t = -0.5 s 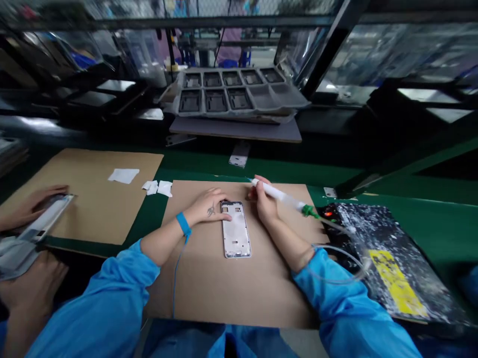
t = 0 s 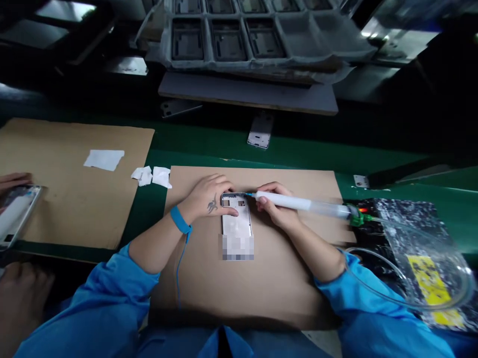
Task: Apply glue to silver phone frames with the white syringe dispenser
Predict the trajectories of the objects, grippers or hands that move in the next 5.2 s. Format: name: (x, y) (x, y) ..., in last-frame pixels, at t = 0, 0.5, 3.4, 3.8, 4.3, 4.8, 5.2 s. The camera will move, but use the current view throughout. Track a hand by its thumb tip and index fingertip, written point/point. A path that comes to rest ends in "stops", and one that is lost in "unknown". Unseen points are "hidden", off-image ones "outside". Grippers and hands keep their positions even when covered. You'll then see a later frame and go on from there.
white syringe dispenser with green cap: (305, 205) (295, 214) (291, 199) (296, 211) (293, 211) stops
left hand: (242, 219)/(234, 195) (238, 215)/(225, 199) (250, 204)/(237, 190) (242, 221)/(228, 202) stops
right hand: (259, 195)/(258, 193) (245, 206)/(251, 203) (246, 195)/(254, 192) (246, 203)/(252, 202) (244, 203)/(251, 201) stops

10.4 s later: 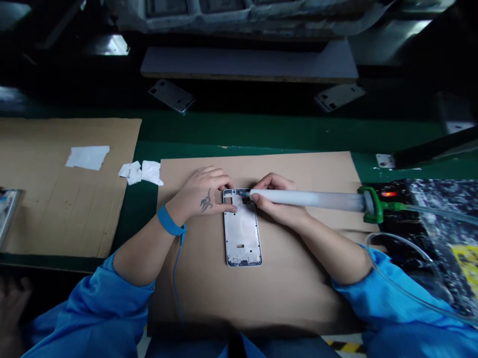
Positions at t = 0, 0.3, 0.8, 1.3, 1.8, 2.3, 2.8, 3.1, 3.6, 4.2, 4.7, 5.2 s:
white syringe dispenser with green cap: (311, 199) (289, 222) (330, 131) (355, 108) (382, 126) (278, 220) (318, 176) (310, 191) (300, 194) stops
silver phone frame: (242, 228) (249, 205) (323, 127) stops
silver phone frame: (340, 96) (340, 96) (340, 96) (350, 107) (362, 120) (230, 211) (237, 217) (242, 223) stops
left hand: (243, 210)/(229, 194) (217, 163)/(213, 158) (215, 171)/(218, 165) (216, 177)/(221, 172) (212, 173)/(218, 168) (234, 185)/(232, 182) (239, 216)/(242, 174) (237, 210)/(228, 189) stops
right hand: (249, 194)/(258, 194) (239, 218)/(235, 185) (322, 107)/(330, 99) (338, 115)/(380, 100) (347, 130)/(399, 115) (252, 201)/(257, 185) (285, 162)/(265, 156) (250, 191)/(252, 187) (240, 196)/(249, 188) stops

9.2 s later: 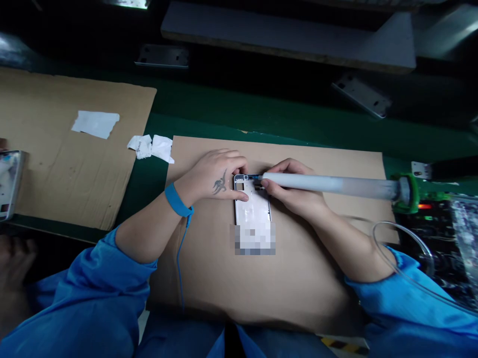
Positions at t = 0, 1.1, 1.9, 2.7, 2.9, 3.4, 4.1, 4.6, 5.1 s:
white syringe dispenser with green cap: (333, 185) (397, 93) (398, 117) (347, 177) (326, 187) (322, 192) (322, 191) (326, 190) (328, 189)
silver phone frame: (253, 214) (362, 76) stops
silver phone frame: (361, 94) (361, 94) (375, 105) (251, 205) (252, 208) (254, 213) stops
left hand: (249, 201)/(240, 178) (224, 155)/(231, 147) (225, 159)/(232, 151) (243, 195)/(258, 148) (249, 196)/(246, 173) (251, 201)/(243, 177) stops
right hand: (256, 180)/(269, 178) (372, 102)/(416, 77) (391, 116)/(428, 99) (309, 158)/(282, 156) (263, 179)/(263, 169) (258, 181)/(263, 176) (256, 181)/(262, 177) (258, 182)/(264, 178) (259, 182)/(265, 180)

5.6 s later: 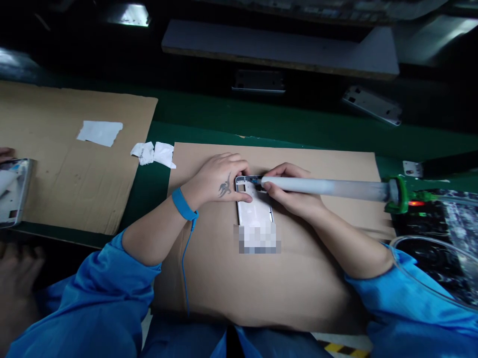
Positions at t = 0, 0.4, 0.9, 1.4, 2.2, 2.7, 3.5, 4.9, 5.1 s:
white syringe dispenser with green cap: (329, 188) (332, 188) (333, 187) (332, 186) (328, 186) (341, 199) (314, 125) (311, 166) (334, 187)
silver phone frame: (255, 214) (256, 214) (255, 214) (256, 213) (256, 213) (251, 196) hidden hidden hidden
silver phone frame: (258, 81) (258, 81) (258, 81) (258, 81) (258, 81) (258, 81) (324, 86) (244, 206) (234, 214)
left hand: (253, 203)/(244, 180) (253, 203)/(244, 180) (253, 203)/(244, 180) (254, 203)/(245, 180) (255, 203)/(245, 179) (251, 181)/(241, 156) (215, 154)/(225, 146) (251, 190)/(245, 161) (244, 196)/(245, 175)
right hand: (261, 182)/(266, 181) (261, 182)/(269, 181) (259, 180)/(269, 180) (258, 179)/(268, 179) (256, 179)/(267, 178) (277, 179)/(272, 169) (293, 107)/(301, 94) (268, 161)/(288, 135) (304, 169)/(283, 156)

